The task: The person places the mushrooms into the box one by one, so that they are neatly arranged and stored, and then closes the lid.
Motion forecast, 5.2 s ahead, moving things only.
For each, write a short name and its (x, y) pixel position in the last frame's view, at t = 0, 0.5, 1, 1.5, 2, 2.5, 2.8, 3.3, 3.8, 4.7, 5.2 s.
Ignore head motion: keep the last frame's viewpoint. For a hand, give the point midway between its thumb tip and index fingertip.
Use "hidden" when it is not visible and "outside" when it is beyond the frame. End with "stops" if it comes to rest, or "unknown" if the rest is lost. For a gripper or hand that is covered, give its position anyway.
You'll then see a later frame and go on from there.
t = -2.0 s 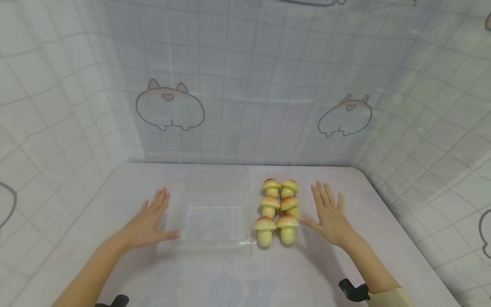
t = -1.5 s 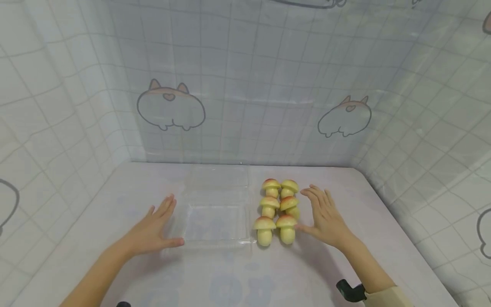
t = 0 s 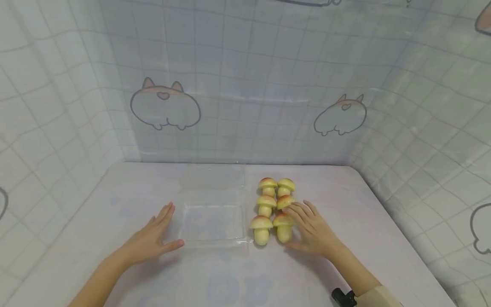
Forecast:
yellow toy mushroom with red-tipped cap: (284, 228) (283, 227) (284, 229) (287, 233) (287, 225) (281, 215) (277, 212) (272, 209) (261, 206) (241, 203) (225, 206)
right hand: (278, 231) (278, 231) (278, 232) (281, 235) (281, 228) (275, 218) (272, 215) (267, 212) (256, 210) (234, 206) (218, 209)

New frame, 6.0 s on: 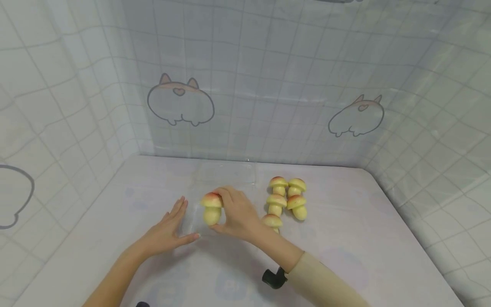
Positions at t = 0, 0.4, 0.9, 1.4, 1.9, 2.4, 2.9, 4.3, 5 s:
yellow toy mushroom with red-tipped cap: (212, 208) (206, 210) (203, 216) (201, 224) stops
right hand: (205, 210) (199, 214) (195, 218) (192, 226) (190, 225) (194, 222) (215, 207) (275, 207) (291, 207)

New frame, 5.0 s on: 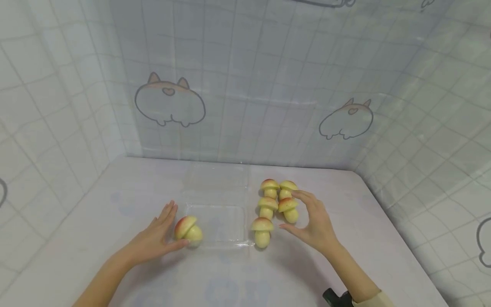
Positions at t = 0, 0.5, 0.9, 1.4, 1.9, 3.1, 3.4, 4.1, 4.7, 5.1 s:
yellow toy mushroom with red-tipped cap: (262, 232) (262, 232) (262, 232) (262, 232) (262, 232) (265, 234) (269, 224) (265, 218) (261, 214) (250, 212)
right hand: (282, 211) (285, 211) (278, 213) (265, 219) (257, 229) (260, 237) (263, 229) (257, 221) (254, 217) (242, 215)

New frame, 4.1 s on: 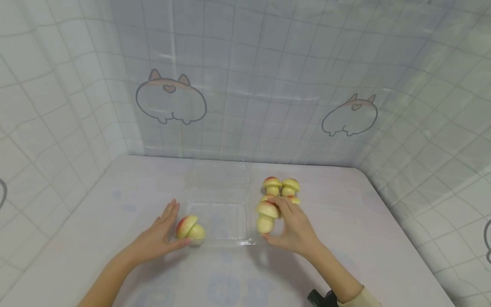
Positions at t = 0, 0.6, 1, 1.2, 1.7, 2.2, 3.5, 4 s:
yellow toy mushroom with red-tipped cap: (267, 217) (263, 213) (251, 210) (245, 210) (235, 211) (226, 211) (198, 194) (192, 198)
right hand: (259, 219) (256, 215) (244, 213) (238, 212) (227, 213) (218, 214) (190, 197) (184, 200)

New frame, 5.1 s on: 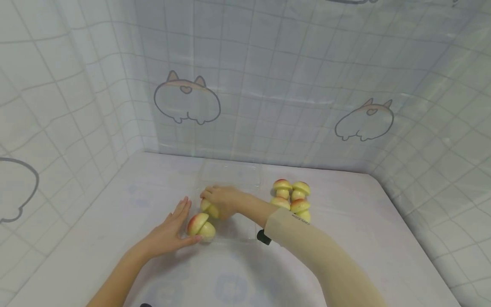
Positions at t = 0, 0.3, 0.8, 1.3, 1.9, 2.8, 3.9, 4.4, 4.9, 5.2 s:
right hand: (203, 209) (201, 208) (200, 203) (205, 206) (212, 203) (237, 200) (265, 201) (268, 201) (283, 203) (291, 206)

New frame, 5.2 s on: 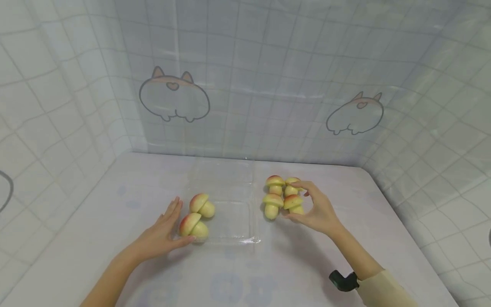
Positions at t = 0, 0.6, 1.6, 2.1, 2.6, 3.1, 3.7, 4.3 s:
yellow toy mushroom with red-tipped cap: (294, 206) (294, 206) (294, 206) (295, 207) (296, 208) (297, 205) (297, 197) (291, 194)
right hand: (284, 203) (291, 206) (289, 209) (291, 210) (292, 211) (292, 208) (290, 202) (285, 197)

